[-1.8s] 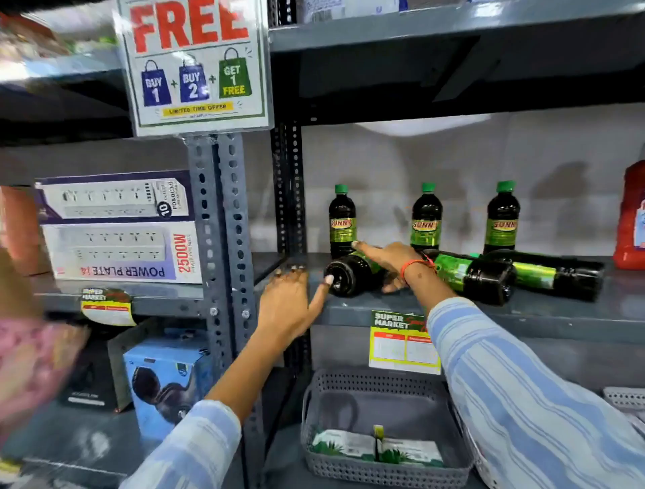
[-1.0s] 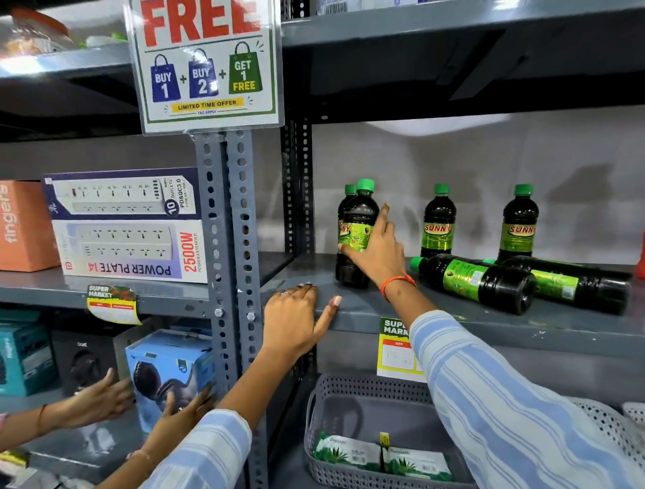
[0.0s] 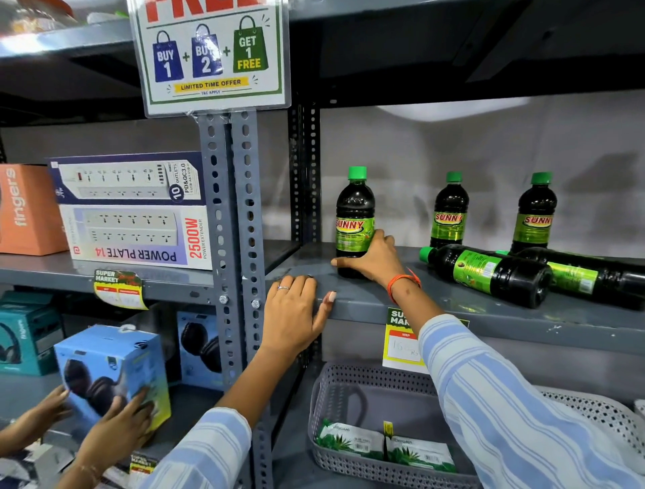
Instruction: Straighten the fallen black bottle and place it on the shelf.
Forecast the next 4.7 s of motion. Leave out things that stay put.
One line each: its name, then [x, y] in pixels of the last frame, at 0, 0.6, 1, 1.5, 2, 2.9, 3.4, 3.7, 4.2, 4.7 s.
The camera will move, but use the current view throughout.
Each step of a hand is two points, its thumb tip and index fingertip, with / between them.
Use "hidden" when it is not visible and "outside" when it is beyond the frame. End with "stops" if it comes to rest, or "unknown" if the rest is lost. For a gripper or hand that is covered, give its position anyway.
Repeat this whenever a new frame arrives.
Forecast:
black Sunny bottle with green cap: [355, 224] [350, 224] [343, 230] stops
black Sunny bottle with green cap: [487, 273] [487, 273] [487, 273] [487, 273] [494, 273] [476, 229] [470, 228] [470, 229] [471, 229] [487, 235]
left hand: [329, 283]/[308, 293] [327, 285]/[308, 294] [333, 295]/[309, 294] [364, 293]/[319, 249] [460, 305]/[418, 299] [454, 306]/[414, 297] [457, 304]/[416, 296] [459, 300]/[415, 295] [455, 305]/[416, 297] [455, 307]/[415, 298]
right hand: [332, 263]/[369, 236] [327, 267]/[345, 251] [315, 275]/[331, 261] [395, 224]/[394, 233] [472, 275]/[498, 261] [454, 245]/[487, 235] [455, 256]/[491, 234] [449, 260]/[476, 245] [452, 266]/[464, 251] [468, 283]/[469, 267]

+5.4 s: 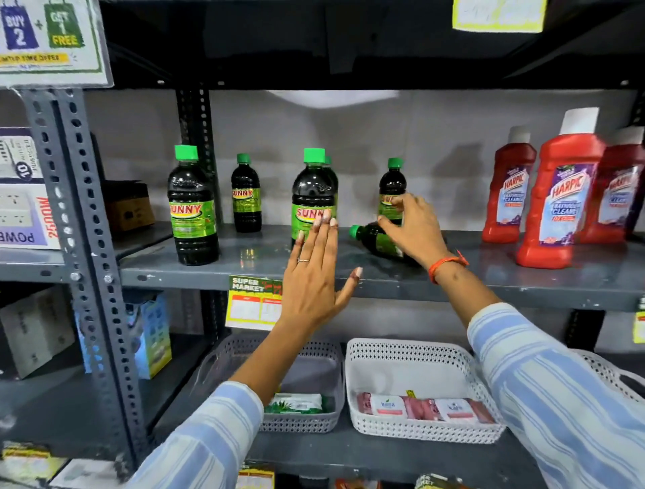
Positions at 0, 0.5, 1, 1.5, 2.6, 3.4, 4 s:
black Sunny bottle with green cap: [388, 241] [399, 241] [395, 208] [403, 210] [404, 209] [411, 215] [408, 215]
left hand: [356, 265]/[328, 222] [390, 268]/[360, 282] [386, 267]/[360, 281] [386, 267]/[361, 281] [385, 267]/[360, 281] [390, 268]/[363, 284] [428, 259]/[404, 247]
right hand: [381, 217]/[395, 204] [390, 254]/[408, 237] [385, 224]/[406, 215] [382, 238]/[409, 223] [388, 243]/[409, 228] [395, 256]/[396, 244] [434, 215]/[405, 228]

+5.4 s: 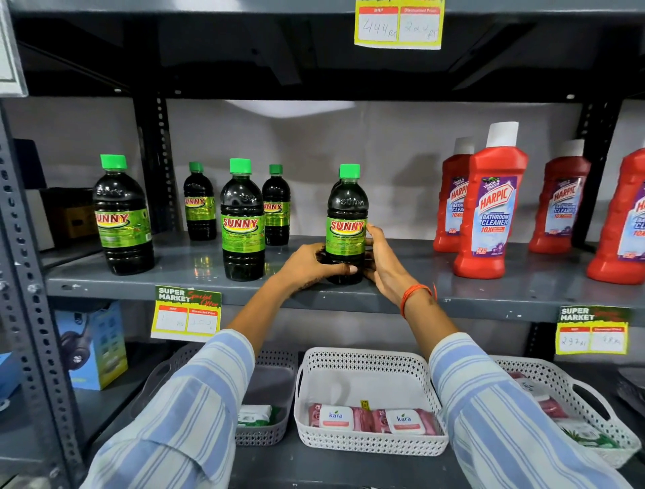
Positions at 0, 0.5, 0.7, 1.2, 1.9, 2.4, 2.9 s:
left hand: [354, 270]/[349, 254] [334, 257]/[314, 228] [265, 241]/[228, 201] [247, 265]/[239, 247] [239, 265]/[235, 245] [124, 249]/[70, 218] [129, 260]/[125, 251]
right hand: [363, 224]/[344, 236] [358, 211]/[361, 214] [287, 202]/[297, 197] [269, 216]/[260, 223] [253, 212]/[264, 225] [148, 232]/[160, 230] [135, 226]/[151, 229]

